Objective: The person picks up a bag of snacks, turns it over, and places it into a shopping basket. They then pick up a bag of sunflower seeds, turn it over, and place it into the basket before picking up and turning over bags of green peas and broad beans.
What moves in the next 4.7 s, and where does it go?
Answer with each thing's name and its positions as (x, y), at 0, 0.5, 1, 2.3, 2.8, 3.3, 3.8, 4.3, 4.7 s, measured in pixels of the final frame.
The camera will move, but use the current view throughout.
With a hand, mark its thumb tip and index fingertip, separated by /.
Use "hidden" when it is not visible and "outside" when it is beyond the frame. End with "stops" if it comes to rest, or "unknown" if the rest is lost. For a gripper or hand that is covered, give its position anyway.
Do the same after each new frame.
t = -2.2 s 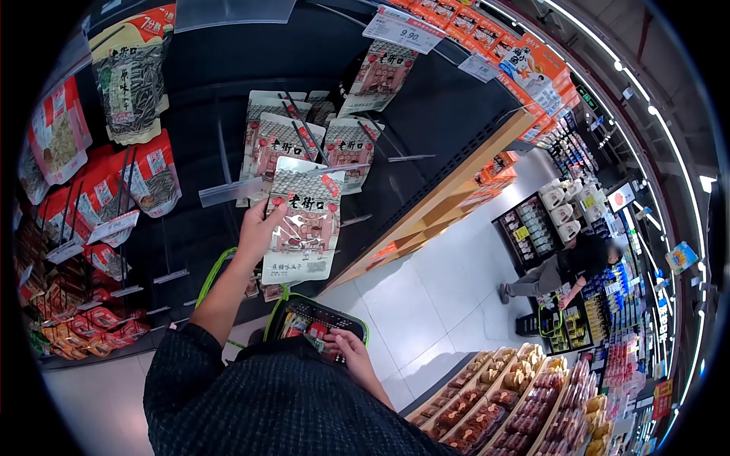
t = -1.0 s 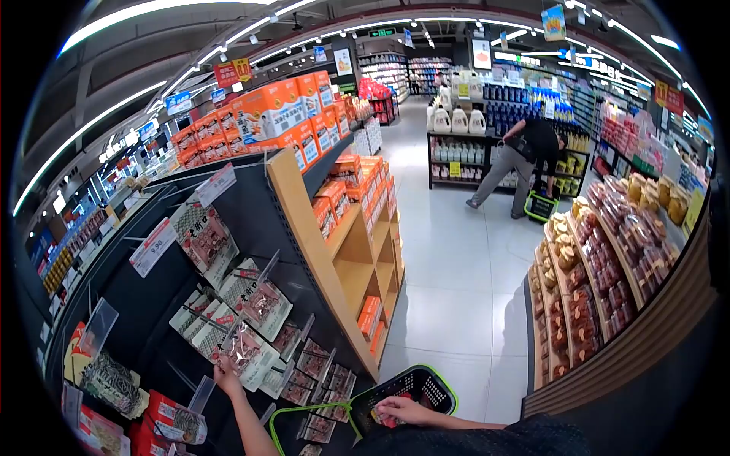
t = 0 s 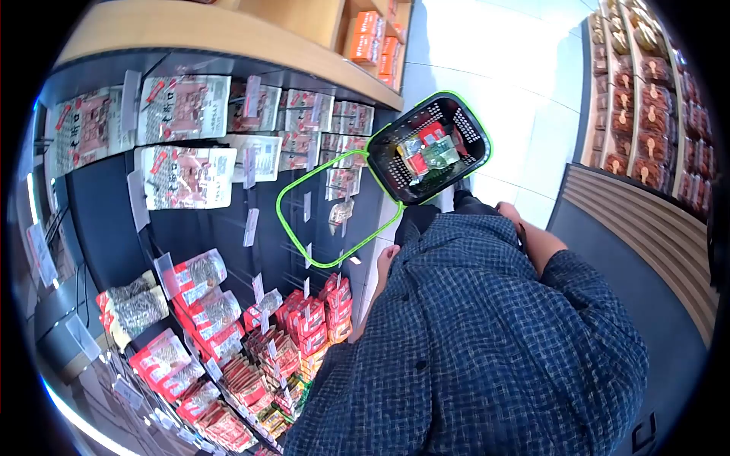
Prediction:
red and tan snack bag: (415, 163) (415, 163) (415, 163) (415, 163) (415, 163) (415, 163) (415, 163) (429, 152) (426, 159)
left hand: (396, 247)/(396, 245) (409, 277)/(410, 277) (430, 326)/(431, 324) (403, 310)/(406, 310) (419, 237)/(415, 233) (424, 181)/(415, 161) (433, 161)/(424, 141) (428, 155)/(426, 153) (422, 169)/(426, 165)
right hand: (493, 214)/(497, 212) (476, 187)/(480, 190) (462, 249)/(471, 246) (481, 227)/(487, 226) (465, 212)/(470, 206) (457, 223)/(471, 204) (463, 213)/(474, 199) stops

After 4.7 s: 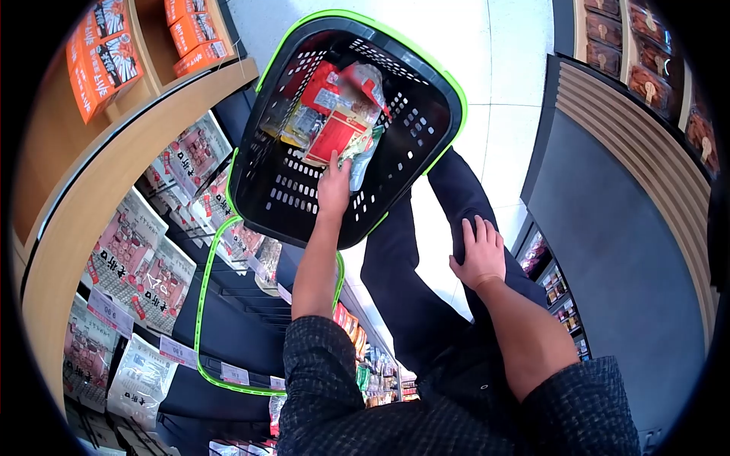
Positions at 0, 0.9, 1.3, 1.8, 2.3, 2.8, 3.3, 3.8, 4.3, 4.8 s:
green pea bag: (363, 163) (335, 167) (321, 346) outside outside outside outside (406, 442) (423, 431) (416, 434)
pale green sunflower seed bag: (360, 142) (314, 142) (255, 300) outside outside (440, 438) (420, 436) (395, 448) (415, 434) (437, 417)
left hand: (341, 175)/(344, 162) (317, 176)/(316, 174) (300, 333)/(296, 327) outside outside (451, 449)/(447, 442) (427, 442)/(423, 438) (409, 451)/(402, 452) (423, 437)/(420, 434) (442, 422)/(438, 419)
right hand: (457, 255)/(469, 219) (449, 258)/(463, 221) (429, 284)/(431, 252) outside/(365, 443) outside outside/(423, 454) outside/(376, 451) (393, 441)/(396, 435) (409, 431)/(413, 427) (406, 432)/(413, 428)

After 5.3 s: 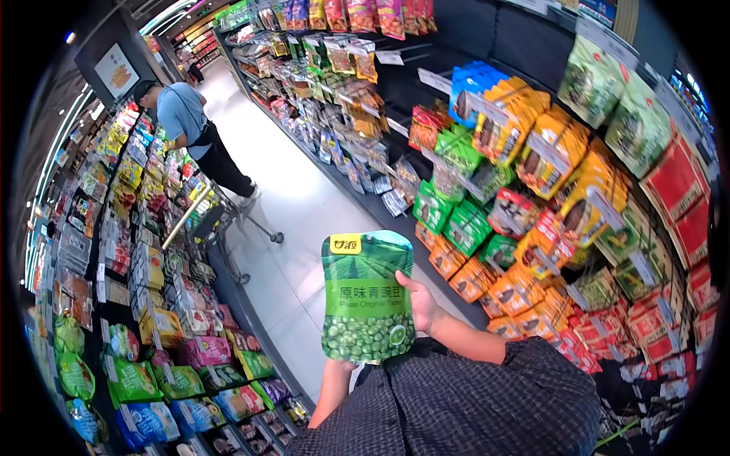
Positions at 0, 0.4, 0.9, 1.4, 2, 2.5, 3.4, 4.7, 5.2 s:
green pea bag: (367, 296) (332, 224) (276, 161) (280, 130) (286, 87) (278, 74) (278, 61) (293, 47) (293, 47)
pale green sunflower seed bag: (366, 357) (341, 302) (279, 220) (275, 172) (270, 121) (255, 74) (264, 39) (262, 55) (277, 83)
left hand: (346, 321)/(360, 315) (332, 251)/(346, 250) (279, 189)/(291, 191) (276, 153)/(285, 156) (263, 121)/(269, 122) (252, 76)/(257, 73) (259, 41)/(264, 39) (255, 56)/(261, 55) (275, 80)/(279, 84)
right hand: (401, 269)/(372, 278) (360, 201)/(335, 208) (292, 142)/(277, 149) (294, 117)/(283, 121) (288, 79)/(290, 81) (277, 69)/(280, 70) (273, 54)/(276, 55) (280, 56)/(285, 56) (279, 81)/(282, 85)

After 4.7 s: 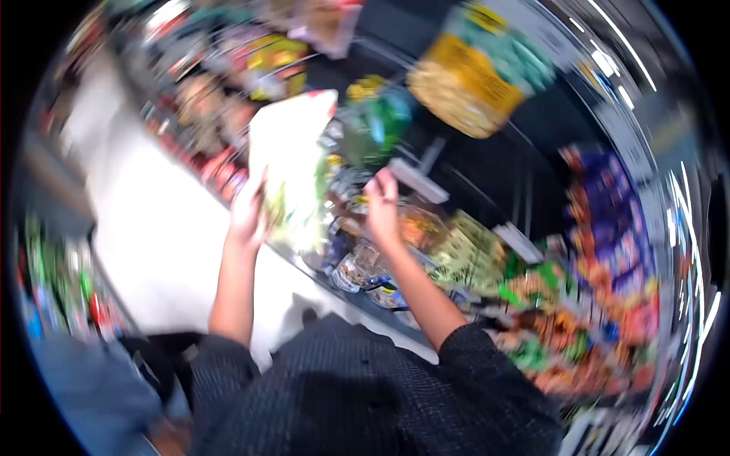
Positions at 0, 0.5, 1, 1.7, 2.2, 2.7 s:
pale green sunflower seed bag: (292, 171) (422, 324) (500, 411) (517, 447) (557, 439) (567, 439)
left hand: (262, 173)/(280, 164) (407, 311)/(411, 314) (497, 410)/(493, 406) (518, 444)/(515, 441) (559, 435)/(556, 434) (571, 433)/(567, 436)
right hand: (371, 184)/(375, 177) (447, 337)/(432, 326) (502, 420)/(497, 414) (517, 451)/(514, 450) (556, 442)/(554, 441) (564, 446)/(561, 443)

